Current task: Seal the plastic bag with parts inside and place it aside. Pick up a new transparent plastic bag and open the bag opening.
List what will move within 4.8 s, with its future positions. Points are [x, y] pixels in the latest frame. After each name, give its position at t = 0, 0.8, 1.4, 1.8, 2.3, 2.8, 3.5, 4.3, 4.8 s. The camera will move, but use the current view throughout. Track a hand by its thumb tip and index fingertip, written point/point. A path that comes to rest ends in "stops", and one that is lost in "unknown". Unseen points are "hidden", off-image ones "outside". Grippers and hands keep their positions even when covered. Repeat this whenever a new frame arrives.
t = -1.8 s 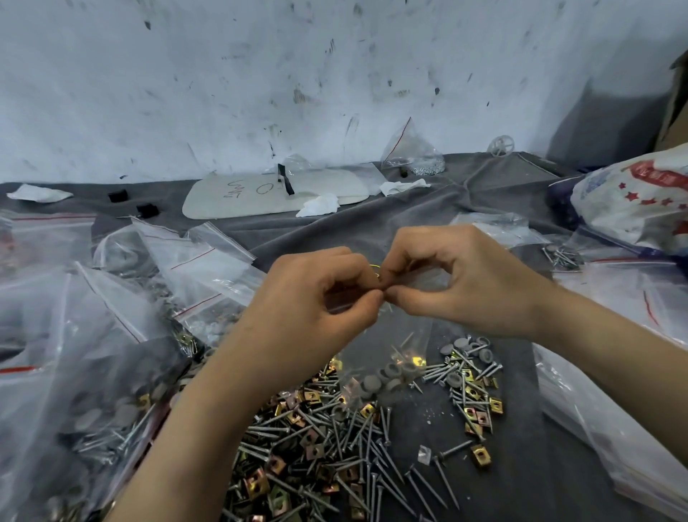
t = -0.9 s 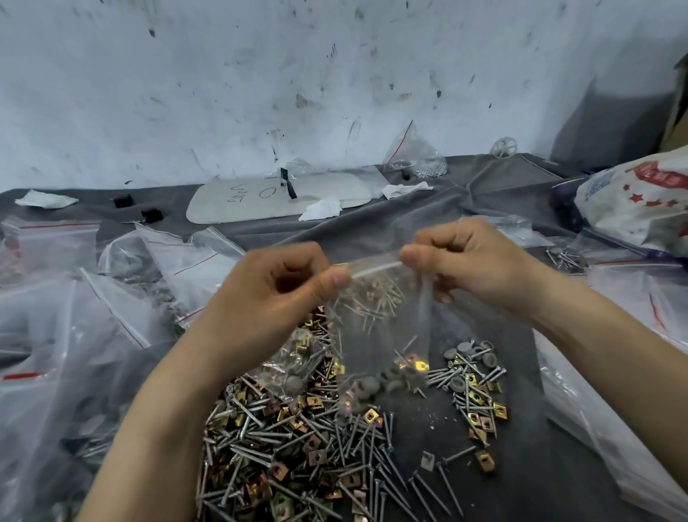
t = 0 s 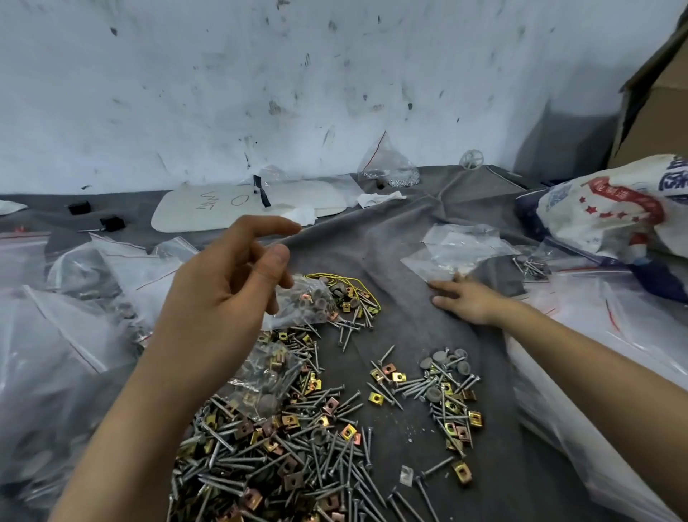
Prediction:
clear zip bag with red stripe: [443, 258] [357, 255] [340, 309] [333, 300] [318, 297] [321, 298] [329, 292] [308, 304] [343, 302]
silver screw: hidden hidden hidden hidden hidden hidden hidden [371, 249] [341, 267]
left hand: [287, 245]/[307, 230] [317, 292]/[331, 274] [325, 276]/[320, 301] [319, 307]/[328, 269] [300, 316]/[318, 242] [318, 302]/[325, 296] [327, 307]/[317, 311] [306, 287]/[308, 295] [333, 298]/[338, 311]
right hand: [431, 298]/[430, 283] [410, 182]/[388, 193] [306, 311]/[312, 290] [305, 271]/[308, 248] [305, 241]/[319, 270] [314, 262]/[326, 280] [349, 255]/[351, 271] [383, 247]/[384, 233] [343, 251]/[344, 238]

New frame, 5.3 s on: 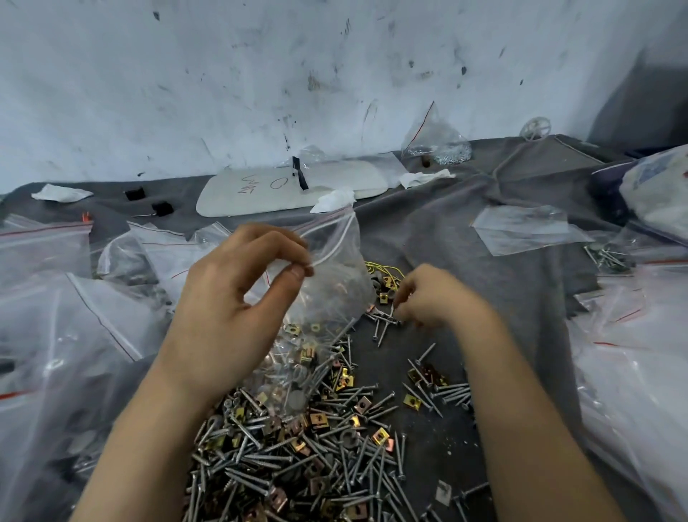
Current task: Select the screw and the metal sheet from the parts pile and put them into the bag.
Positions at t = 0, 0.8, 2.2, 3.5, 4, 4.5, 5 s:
clear zip bag with red stripe: [325, 274] [338, 281] [359, 288] [356, 294] [364, 299] [362, 298] [357, 294]
left hand: [300, 266]/[315, 270] [312, 270]/[325, 277] [326, 276]/[339, 286] [330, 277]/[343, 287] [339, 281]/[350, 293] [334, 282]/[345, 292] [328, 276]/[343, 287]
right hand: [397, 318]/[393, 311] [395, 333]/[397, 318] [391, 333]/[387, 322] [371, 327]/[374, 320] [400, 186]/[396, 179] [385, 200]/[374, 199] [385, 322]/[380, 323]

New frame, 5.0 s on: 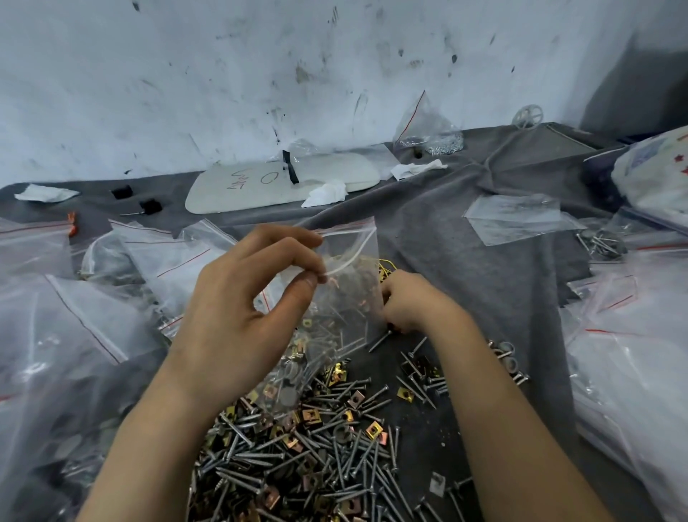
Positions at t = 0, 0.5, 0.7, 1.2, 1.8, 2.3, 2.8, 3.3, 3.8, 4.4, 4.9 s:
clear zip bag with red stripe: [344, 288] [347, 289] [346, 293] [347, 296] [348, 302] [340, 289] [330, 281] [332, 283] [343, 290] [336, 278] [321, 267]
silver screw: [380, 341] [380, 341] [380, 341] [380, 341] [380, 341] [380, 341] [383, 351] [379, 344] [386, 205] [357, 198] hidden
left hand: [313, 270]/[330, 281] [316, 272]/[331, 284] [319, 273]/[332, 285] [317, 280]/[334, 288] [326, 282]/[338, 292] [309, 274]/[324, 280] [298, 264]/[316, 271] [302, 266]/[319, 275] [313, 277]/[328, 283] [300, 261]/[319, 269] [281, 249]/[299, 241]
right hand: [378, 315]/[373, 316] [364, 310]/[375, 317] [353, 307]/[376, 308] [353, 294]/[383, 286] [389, 199]/[394, 205] [379, 195]/[376, 199] [385, 352]/[381, 340] [386, 352]/[384, 338] [396, 213]/[380, 202] [373, 193]/[371, 191] [377, 296]/[375, 282]

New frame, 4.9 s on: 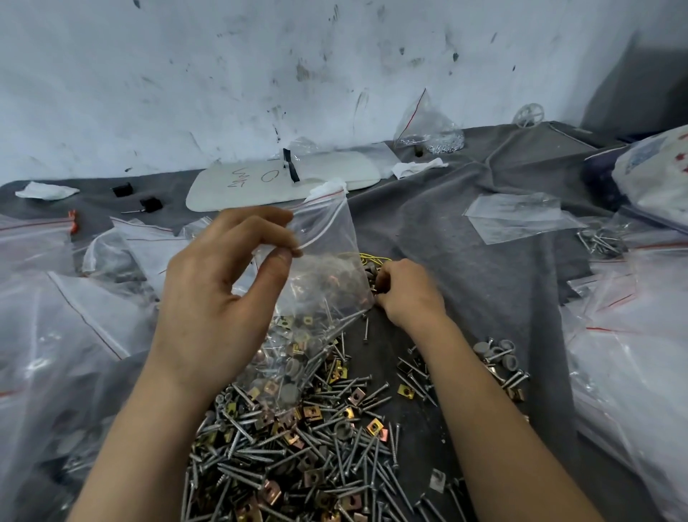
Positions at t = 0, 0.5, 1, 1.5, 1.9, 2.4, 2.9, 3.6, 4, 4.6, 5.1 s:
clear zip bag with red stripe: [323, 264] [325, 262] [327, 267] [331, 269] [336, 276] [354, 287] [341, 277] [351, 293] [347, 283] [343, 282] [350, 292]
square brass clip: hidden hidden hidden [386, 259] [386, 228] hidden hidden hidden hidden hidden hidden
square brass clip: hidden hidden hidden [398, 307] [398, 307] [398, 307] [395, 312] [356, 214] hidden hidden hidden
left hand: [283, 246]/[301, 238] [289, 247]/[306, 244] [290, 249]/[309, 247] [292, 253]/[309, 245] [298, 255]/[318, 255] [318, 265]/[335, 271] [304, 257]/[323, 257] [320, 264]/[335, 273] [313, 260]/[331, 269] [307, 259]/[327, 265] [318, 265]/[334, 274]
right hand: [378, 294]/[376, 280] [386, 292]/[387, 281] [394, 292]/[395, 280] [388, 257]/[382, 256] [385, 230]/[382, 222] [363, 195]/[363, 190] [395, 317]/[389, 309] [352, 210]/[361, 195] [385, 284]/[371, 281] [385, 295]/[378, 289] [357, 200]/[346, 186]

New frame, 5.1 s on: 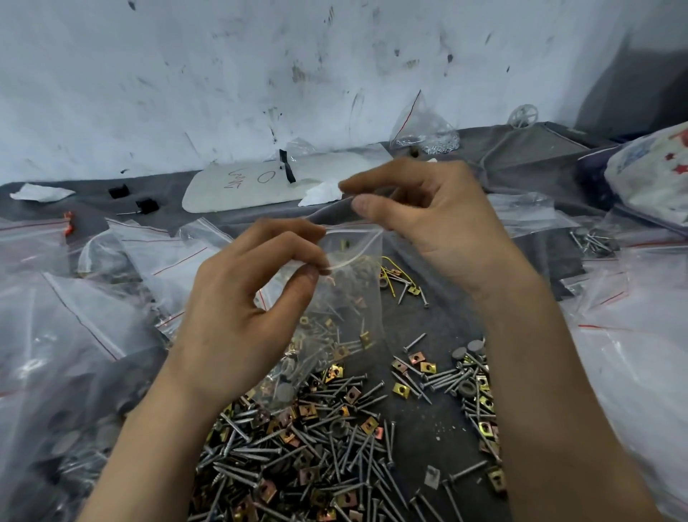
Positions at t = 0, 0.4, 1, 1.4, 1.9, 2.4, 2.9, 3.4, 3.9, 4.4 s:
clear zip bag with red stripe: [344, 291] [344, 287] [315, 275] [324, 281] [332, 284] [333, 282] [331, 282] [330, 284] [336, 288] [343, 292]
square brass clip: [414, 291] [414, 291] [414, 291] [414, 291] [414, 291] hidden hidden hidden [414, 298] [387, 193]
left hand: [312, 264]/[328, 273] [308, 262]/[326, 271] [271, 248]/[289, 243] [284, 253]/[307, 257] [297, 256]/[317, 260] [296, 258]/[319, 262] [295, 259]/[317, 268] [295, 259]/[315, 260] [302, 261]/[322, 269] [313, 267]/[331, 275]
right hand: [351, 200]/[340, 185] [403, 278]/[394, 274] [356, 319]/[346, 308] [357, 209]/[359, 200] [381, 206]/[374, 203] [355, 303]/[354, 295] [377, 290]/[367, 285] [410, 298]/[399, 282] [414, 308]/[407, 296] [385, 201]/[384, 194]

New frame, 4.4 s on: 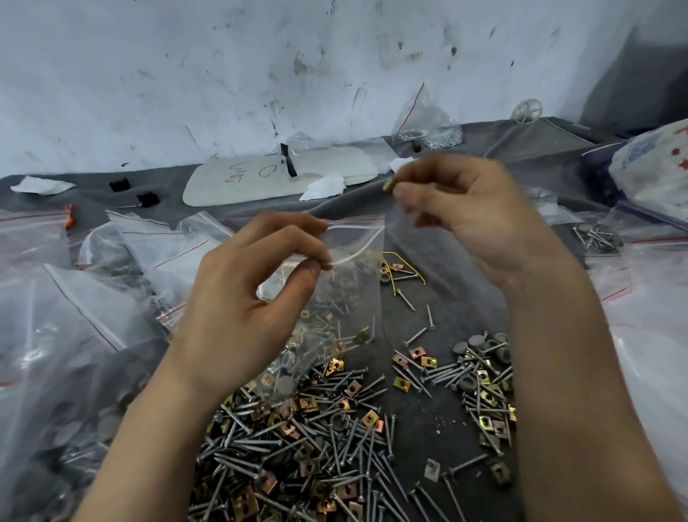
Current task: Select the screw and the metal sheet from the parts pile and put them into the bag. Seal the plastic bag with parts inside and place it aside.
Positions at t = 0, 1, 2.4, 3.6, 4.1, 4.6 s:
clear zip bag with red stripe: [344, 285] [334, 275] [328, 297] [353, 310] [377, 316] [390, 347]
left hand: [314, 259]/[332, 268] [298, 244]/[317, 251] [305, 256]/[327, 265] [324, 260]/[344, 270] [342, 275]/[354, 170] [365, 293]/[374, 291]
right hand: [386, 194]/[385, 187] [412, 337]/[409, 332] [422, 291]/[409, 287] [403, 261]/[406, 245] [428, 259]/[439, 229] [410, 280]/[410, 282]

